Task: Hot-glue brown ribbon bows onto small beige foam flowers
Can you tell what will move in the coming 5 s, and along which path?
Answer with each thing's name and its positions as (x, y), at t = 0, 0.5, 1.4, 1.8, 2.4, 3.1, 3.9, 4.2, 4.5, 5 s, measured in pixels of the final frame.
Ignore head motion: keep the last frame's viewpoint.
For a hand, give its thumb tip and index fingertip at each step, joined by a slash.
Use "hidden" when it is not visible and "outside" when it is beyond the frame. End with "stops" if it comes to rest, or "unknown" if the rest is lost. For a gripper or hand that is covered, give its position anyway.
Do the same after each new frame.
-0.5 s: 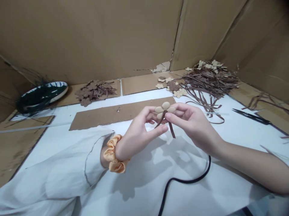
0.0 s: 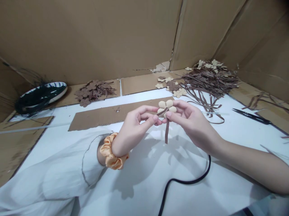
beige foam flower with brown ribbon: (167, 109) (166, 113) (169, 113) (172, 114) (167, 115) (159, 116) (166, 115) stops
left hand: (161, 116)/(160, 113) (160, 115)/(160, 115) (150, 109)/(152, 108) (148, 105)/(147, 106) (157, 111)/(155, 118) (155, 120)/(155, 122) (162, 114)/(168, 121) (165, 122)/(164, 125) (165, 123)/(163, 124) (167, 126)/(170, 127)
right hand: (165, 112)/(164, 106) (160, 119)/(164, 118) (162, 116)/(171, 127) (164, 114)/(172, 125) (161, 121)/(171, 125) (162, 118)/(159, 116) (169, 114)/(168, 103) (169, 116)/(167, 104) stops

